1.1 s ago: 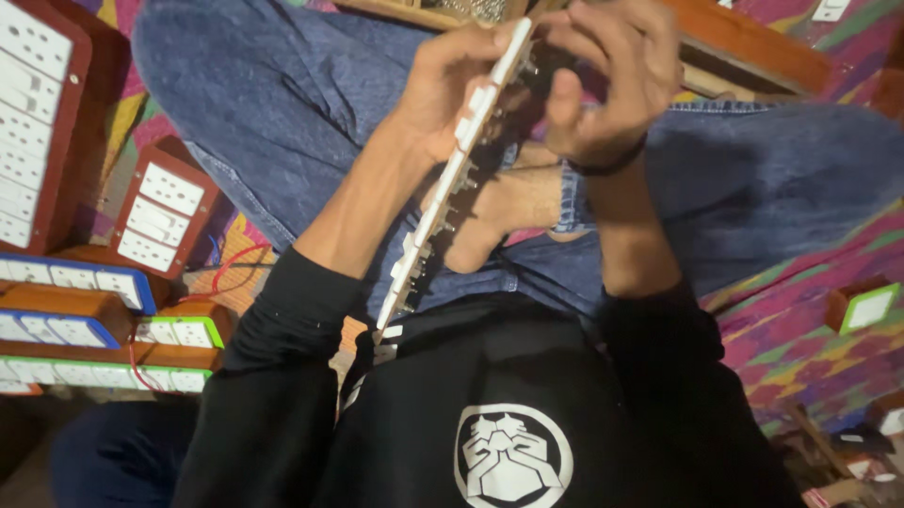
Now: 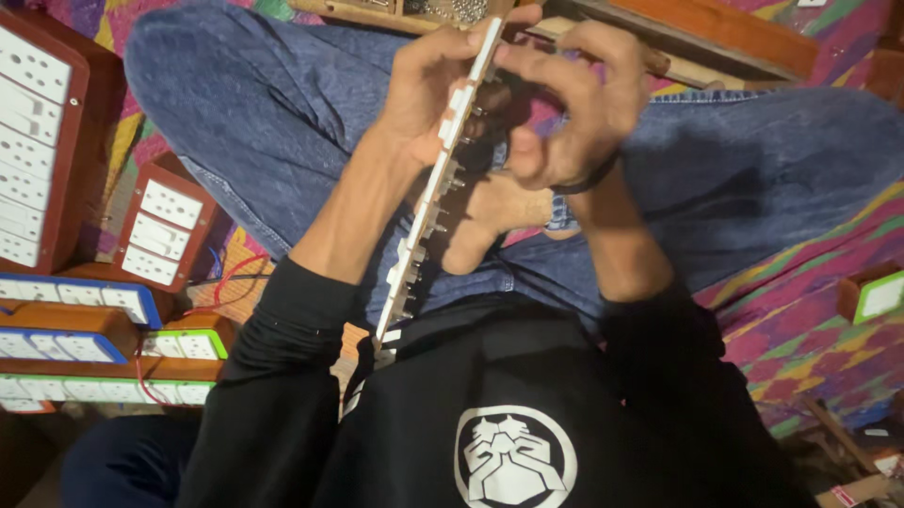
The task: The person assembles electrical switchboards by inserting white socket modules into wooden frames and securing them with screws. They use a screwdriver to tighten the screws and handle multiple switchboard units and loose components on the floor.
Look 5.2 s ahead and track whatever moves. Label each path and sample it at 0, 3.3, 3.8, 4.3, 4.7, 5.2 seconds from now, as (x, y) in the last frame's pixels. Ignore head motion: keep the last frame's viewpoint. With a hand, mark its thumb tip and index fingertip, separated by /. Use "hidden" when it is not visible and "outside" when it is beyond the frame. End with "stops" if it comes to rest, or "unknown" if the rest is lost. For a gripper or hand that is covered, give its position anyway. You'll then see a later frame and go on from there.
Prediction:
red-brown faceplate fitted with white sockets and switches: (444, 176) (432, 47) (668, 108) (623, 55) (830, 60) (687, 71)
long wooden switchboard box: (699, 42) (699, 42) (699, 42) (699, 42) (699, 42) (678, 96)
left hand: (470, 36)/(527, 16) (230, 6)/outside (541, 147)/(556, 99) (551, 147)/(568, 100) (557, 133)/(606, 57) (541, 117)/outside
right hand: (509, 108)/(525, 44) (605, 90)/(608, 62) unknown

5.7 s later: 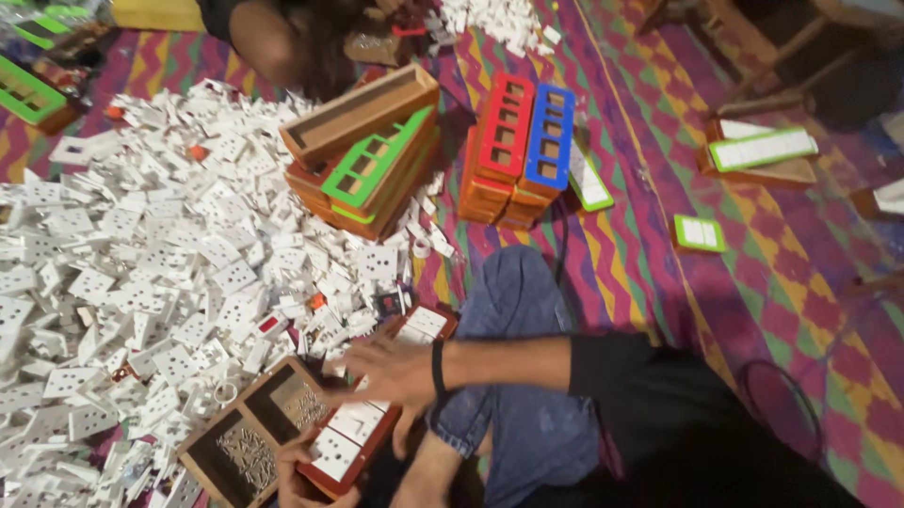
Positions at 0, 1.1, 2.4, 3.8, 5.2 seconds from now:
red-brown faceplate fitted with white sockets and switches: (379, 401) (606, 128) hidden hidden hidden
long wooden switchboard box: (384, 412) (609, 148) hidden hidden hidden
left hand: (342, 432)/(304, 408) (271, 491)/(252, 491) (271, 448)/(259, 446) unknown
right hand: (414, 448)/(330, 391) (600, 159)/(629, 140) (534, 147)/(559, 117) (384, 274)/(380, 260) (425, 262)/(426, 264)

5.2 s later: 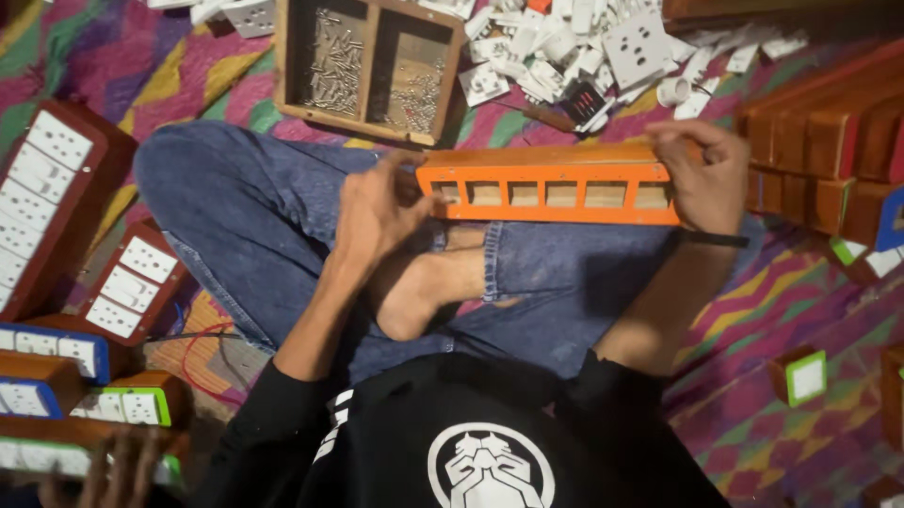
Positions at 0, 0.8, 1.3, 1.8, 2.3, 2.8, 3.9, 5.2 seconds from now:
orange faceplate with six openings: (551, 193) (525, 185) (527, 172) (523, 175) (526, 167) (525, 164) (527, 158) outside
long wooden switchboard box: (551, 169) (523, 162) (527, 160) (523, 166) (524, 160) (523, 155) (528, 142) (540, 180)
left hand: (434, 199)/(419, 159) (430, 186)/(422, 153) (423, 337)/(389, 287) outside/(554, 490) outside (440, 506)/(452, 464) (47, 286)/outside outside
right hand: (660, 137)/(653, 137) (622, 119)/(629, 118) (631, 109)/(642, 111) (636, 116)/(642, 121) (635, 105)/(649, 106) (631, 104)/(643, 104) (639, 97)/(650, 96) outside

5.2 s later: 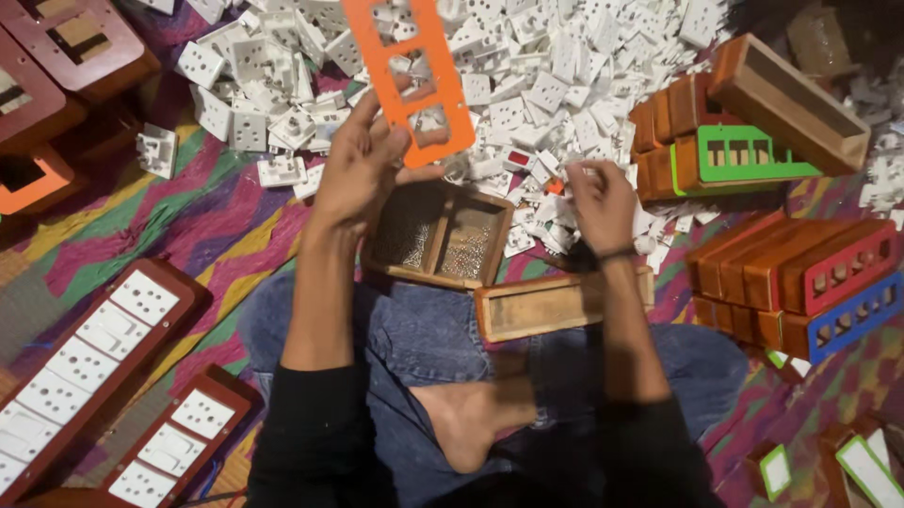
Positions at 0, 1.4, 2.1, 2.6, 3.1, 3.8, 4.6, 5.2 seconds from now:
orange faceplate with six openings: (403, 49) (354, 41) (433, 183) (510, 240) (517, 248) (506, 254) (486, 222) (479, 180)
white socket module: hidden (383, 105) (431, 176) (513, 247) (522, 253) (518, 249) (494, 213) (475, 184)
small metal screw: hidden hidden (411, 251) (517, 267) (509, 264) hidden hidden hidden
left hand: (408, 127)/(404, 76) (354, 107)/(366, 62) (410, 165)/(414, 159) (495, 243)/(501, 226) (503, 256)/(513, 235) (500, 253)/(499, 244) (470, 208)/(472, 216) (449, 179)/(452, 159)
right hand: (572, 171)/(580, 169) (383, 247)/(383, 226) (417, 263)/(424, 247) (523, 275)/(524, 263) (513, 270)/(514, 262) (509, 260)/(509, 254) (554, 320)/(562, 330) (468, 337)/(474, 333)

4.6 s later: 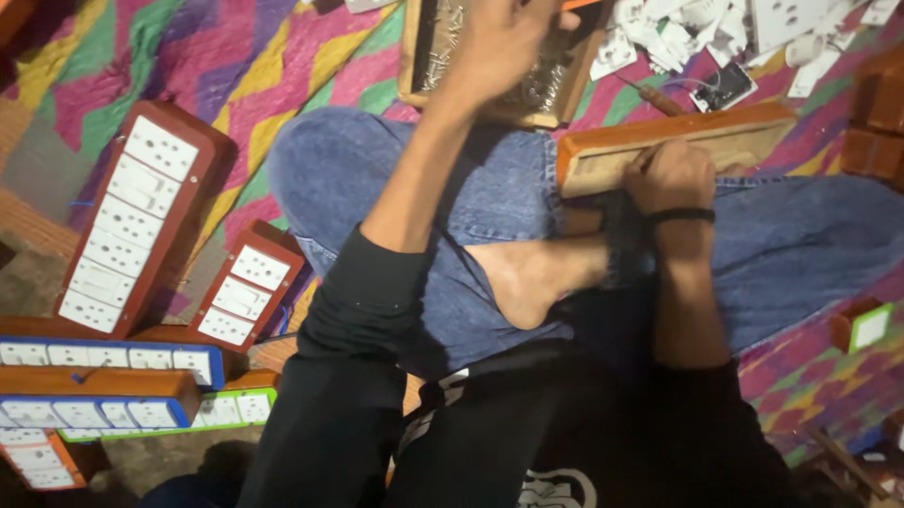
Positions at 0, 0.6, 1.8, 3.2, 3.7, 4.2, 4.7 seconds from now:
orange faceplate with six openings: (579, 4) outside outside outside outside outside outside
white socket module: outside outside (510, 40) (507, 38) (502, 49) outside outside
right hand: (651, 152)/(659, 165) (555, 171)/(564, 165) (561, 24)/(555, 10) (541, 41)/(552, 11) (537, 43)/(551, 23) outside outside

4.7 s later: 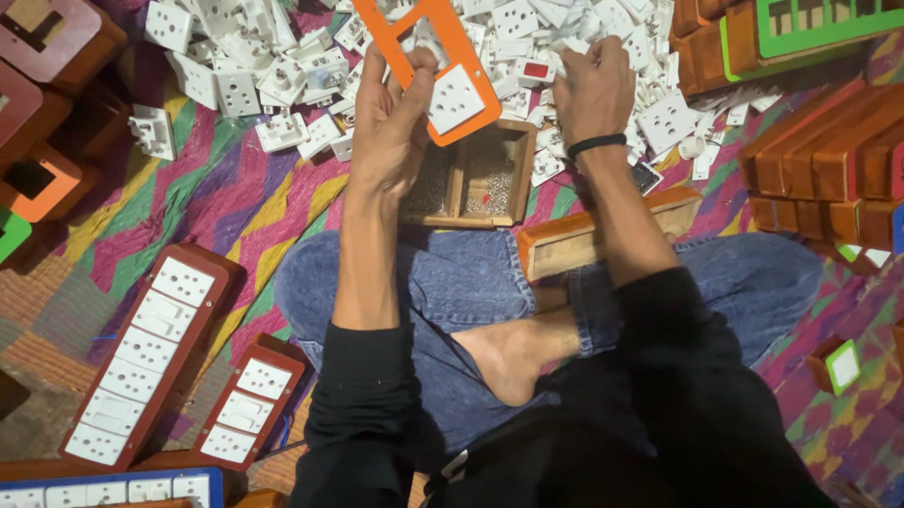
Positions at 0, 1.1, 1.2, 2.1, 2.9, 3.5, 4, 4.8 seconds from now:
orange faceplate with six openings: (412, 28) (524, 3) outside (388, 46) (404, 28) outside (340, 62) outside
white socket module: (453, 99) (500, 160) (497, 143) (433, 125) (457, 149) (488, 156) (374, 74) (425, 92)
narrow white switch module: hidden (503, 118) (497, 108) (416, 94) (444, 118) (474, 124) (336, 56) (412, 54)
left hand: (428, 74)/(414, 35) (495, 129)/(494, 82) (484, 113)/(482, 60) (415, 103)/(385, 58) (441, 123)/(424, 83) (464, 130)/(437, 76) (331, 70)/(280, 30) (381, 74)/(371, 24)
right hand: (560, 81)/(568, 59) (518, 141)/(528, 118) (521, 134)/(543, 118) outside/(602, 493) outside/(598, 466) (612, 469)/(596, 442) (447, 197)/(436, 179) (437, 95)/(439, 83)

